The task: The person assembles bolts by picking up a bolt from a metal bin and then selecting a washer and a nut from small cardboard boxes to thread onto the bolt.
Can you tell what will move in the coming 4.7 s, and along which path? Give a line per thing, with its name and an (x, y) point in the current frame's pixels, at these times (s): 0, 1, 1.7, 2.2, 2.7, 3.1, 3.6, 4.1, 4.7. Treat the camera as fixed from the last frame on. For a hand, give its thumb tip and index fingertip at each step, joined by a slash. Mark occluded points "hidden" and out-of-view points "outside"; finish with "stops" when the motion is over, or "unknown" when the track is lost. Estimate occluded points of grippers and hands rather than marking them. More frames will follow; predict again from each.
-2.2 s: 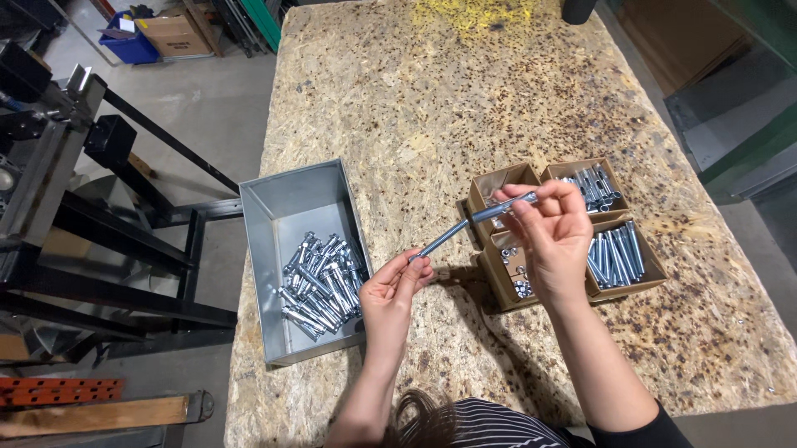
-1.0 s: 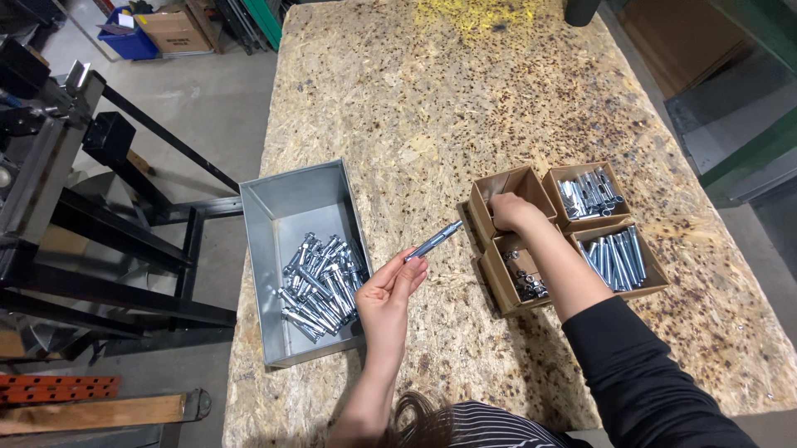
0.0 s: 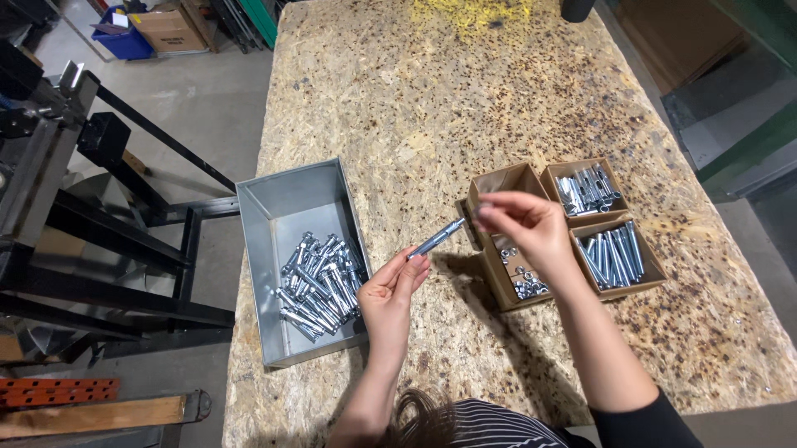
silver threaded bolt: (436, 239) (435, 238) (430, 225) (436, 205) (448, 213) (446, 215) (445, 219) stops
slotted metal sleeve: (437, 238) (436, 237) (432, 223) (435, 207) (447, 213) (446, 215) (445, 219) stops
small metal washer: (482, 208) (457, 222) (453, 211) (458, 195) (471, 205) (469, 205) (471, 210) (471, 220) (472, 212)
small hex nut: hidden hidden hidden (519, 208) (478, 203) (476, 202) (475, 209) (477, 219) (478, 209)
left hand: (420, 261)/(415, 246) (416, 259)/(413, 245) (414, 243)/(409, 229) (416, 219)/(412, 208) (428, 224)/(423, 214) (426, 226)/(421, 215) (423, 230)/(419, 217) stops
right hand: (482, 215)/(480, 199) (519, 274)/(524, 262) (509, 277)/(508, 272) (515, 224)/(510, 212) (478, 212)/(476, 192) (477, 213)/(474, 195) (478, 208)/(474, 216) (479, 216)/(468, 220) (481, 217)/(473, 199)

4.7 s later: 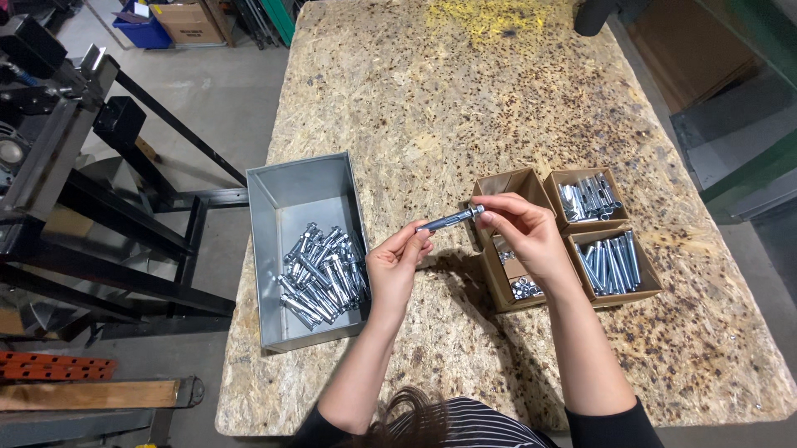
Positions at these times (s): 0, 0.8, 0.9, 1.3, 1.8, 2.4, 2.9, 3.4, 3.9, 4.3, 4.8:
silver threaded bolt: (451, 220) (448, 223) (449, 223) (448, 225) (448, 226) (449, 227) (445, 225) (442, 228) (447, 229) (316, 242) hidden
slotted metal sleeve: (450, 220) (447, 223) (447, 224) (447, 226) (448, 226) (449, 227) (445, 225) (442, 228) (447, 229) (316, 242) hidden
left hand: (424, 232)/(420, 218) (424, 234)/(419, 219) (424, 234)/(419, 219) (424, 234)/(418, 220) (425, 235)/(418, 220) (427, 234)/(421, 221) (423, 234)/(418, 220) (422, 240)/(415, 224) (444, 247)/(428, 227) (328, 238)/(322, 237) (325, 259)/(314, 265)
right hand: (482, 217)/(475, 199) (518, 198)/(484, 237) (518, 196)/(485, 219) (481, 226)/(475, 213) (485, 216)/(476, 239) (484, 216)/(478, 231) (482, 221)/(476, 224) (474, 221)/(468, 219) (478, 224)/(473, 218) (475, 228)/(470, 227) (473, 235)/(466, 236)

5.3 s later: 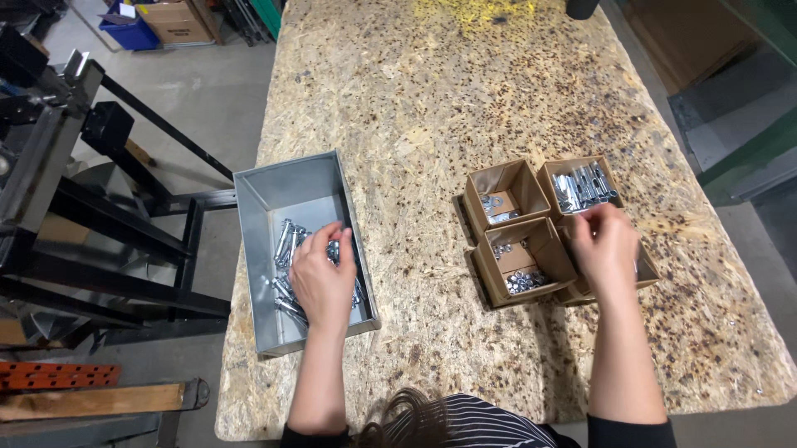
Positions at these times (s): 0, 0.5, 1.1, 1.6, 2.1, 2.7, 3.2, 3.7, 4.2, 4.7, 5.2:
silver threaded bolt: hidden hidden hidden (443, 232) (460, 227) (450, 227) (446, 225) (456, 231) (457, 221) (448, 236) (442, 227)
slotted metal sleeve: hidden hidden hidden hidden hidden hidden (564, 166) (475, 216) (498, 203) (456, 233) (442, 227)
left hand: (347, 233)/(339, 228) (394, 237)/(395, 227) (427, 242)/(425, 227) (437, 245)/(433, 229) (445, 254)/(443, 244) (434, 246)/(433, 239) (425, 243)/(428, 236) (430, 245)/(432, 237) (425, 240)/(428, 232) (428, 246)/(427, 229) (417, 240)/(416, 226)
right hand: (572, 220)/(576, 223) (579, 260)/(582, 258) (582, 225)/(587, 217) (448, 245)/(445, 231) (482, 230)/(487, 191) (555, 199)/(557, 192) (573, 176)/(572, 164) (497, 210)/(480, 195) (517, 203)/(503, 188) (468, 242)/(456, 219) (499, 269)/(504, 260)

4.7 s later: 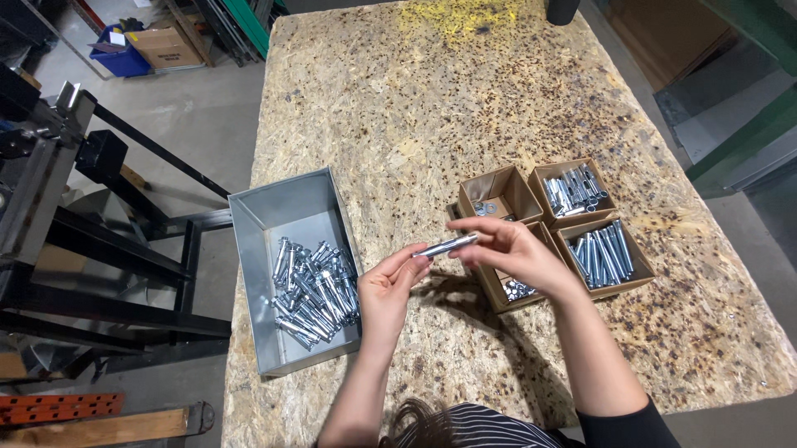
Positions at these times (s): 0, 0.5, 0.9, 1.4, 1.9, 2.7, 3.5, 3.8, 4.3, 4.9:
silver threaded bolt: (442, 246) (436, 238) (431, 236) (429, 238) (430, 237) (432, 235) (433, 231) (433, 231) (449, 244) (446, 247)
slotted metal sleeve: (450, 244) (436, 238) (431, 236) (429, 238) (430, 237) (433, 234) (433, 231) (433, 231) (449, 244) (446, 247)
small metal washer: hidden hidden hidden hidden hidden (450, 216) (447, 213) (447, 214) (467, 232) (466, 233)
small hex nut: hidden hidden hidden hidden hidden hidden hidden hidden (480, 215) (471, 230)
left hand: (423, 257)/(421, 241) (412, 253)/(410, 239) (408, 250)/(406, 238) (409, 254)/(405, 240) (410, 252)/(406, 239) (422, 256)/(416, 241) (420, 255)/(421, 241) (420, 255)/(421, 240) (430, 266)/(431, 249) (430, 269)/(434, 252)
right hand: (462, 252)/(448, 229) (498, 274)/(502, 265) (503, 209)/(507, 210) (485, 213)/(483, 210) (489, 213)/(489, 206) (452, 223)/(455, 213) (503, 280)/(509, 266) (503, 280)/(505, 271) (482, 226)/(482, 206) (474, 237)/(467, 220)

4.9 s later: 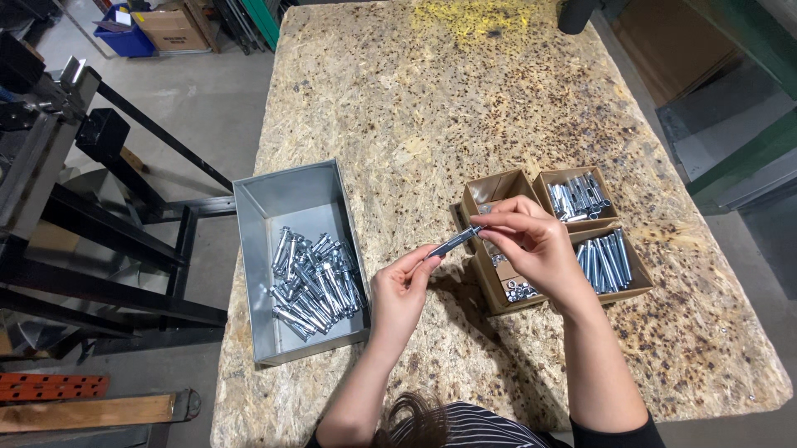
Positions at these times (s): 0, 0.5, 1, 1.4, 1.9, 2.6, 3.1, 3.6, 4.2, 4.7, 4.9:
right hand: (482, 235)/(476, 217) (478, 230)/(471, 224) (478, 236)/(473, 217) (479, 228)/(474, 224) (474, 220)/(470, 228) (484, 230)/(473, 214) (499, 216)/(485, 237) (515, 211)/(486, 239) (489, 238)/(484, 245) (486, 239)/(481, 230) (484, 235)/(477, 233)

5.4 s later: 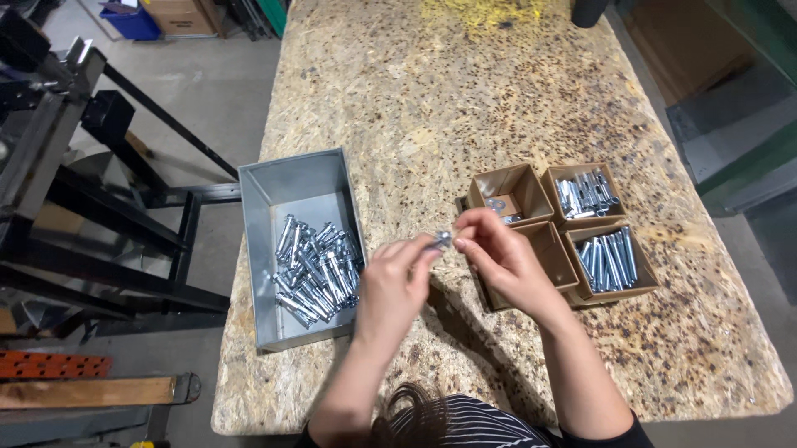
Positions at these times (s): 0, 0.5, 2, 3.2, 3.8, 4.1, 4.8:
silver threaded bolt: (433, 244) (301, 253) hidden hidden hidden hidden hidden
slotted metal sleeve: (433, 244) (301, 253) hidden hidden hidden hidden hidden
silver threaded bolt: hidden hidden hidden (444, 217) (444, 218) (454, 222) (450, 235)
slotted metal sleeve: hidden hidden hidden hidden (599, 166) (511, 179) (457, 228)
left hand: (432, 253)/(431, 238) (313, 256)/(298, 257) (422, 242)/(418, 226) (437, 248)/(444, 240) (436, 249)/(443, 236) (444, 251)/(452, 239) (441, 256)/(442, 242)
right hand: (461, 244)/(454, 230) (502, 233)/(500, 212) (593, 262)/(594, 260) (564, 197)/(570, 192) (583, 158)/(595, 155) (531, 166)/(536, 154) (464, 220)/(459, 204)

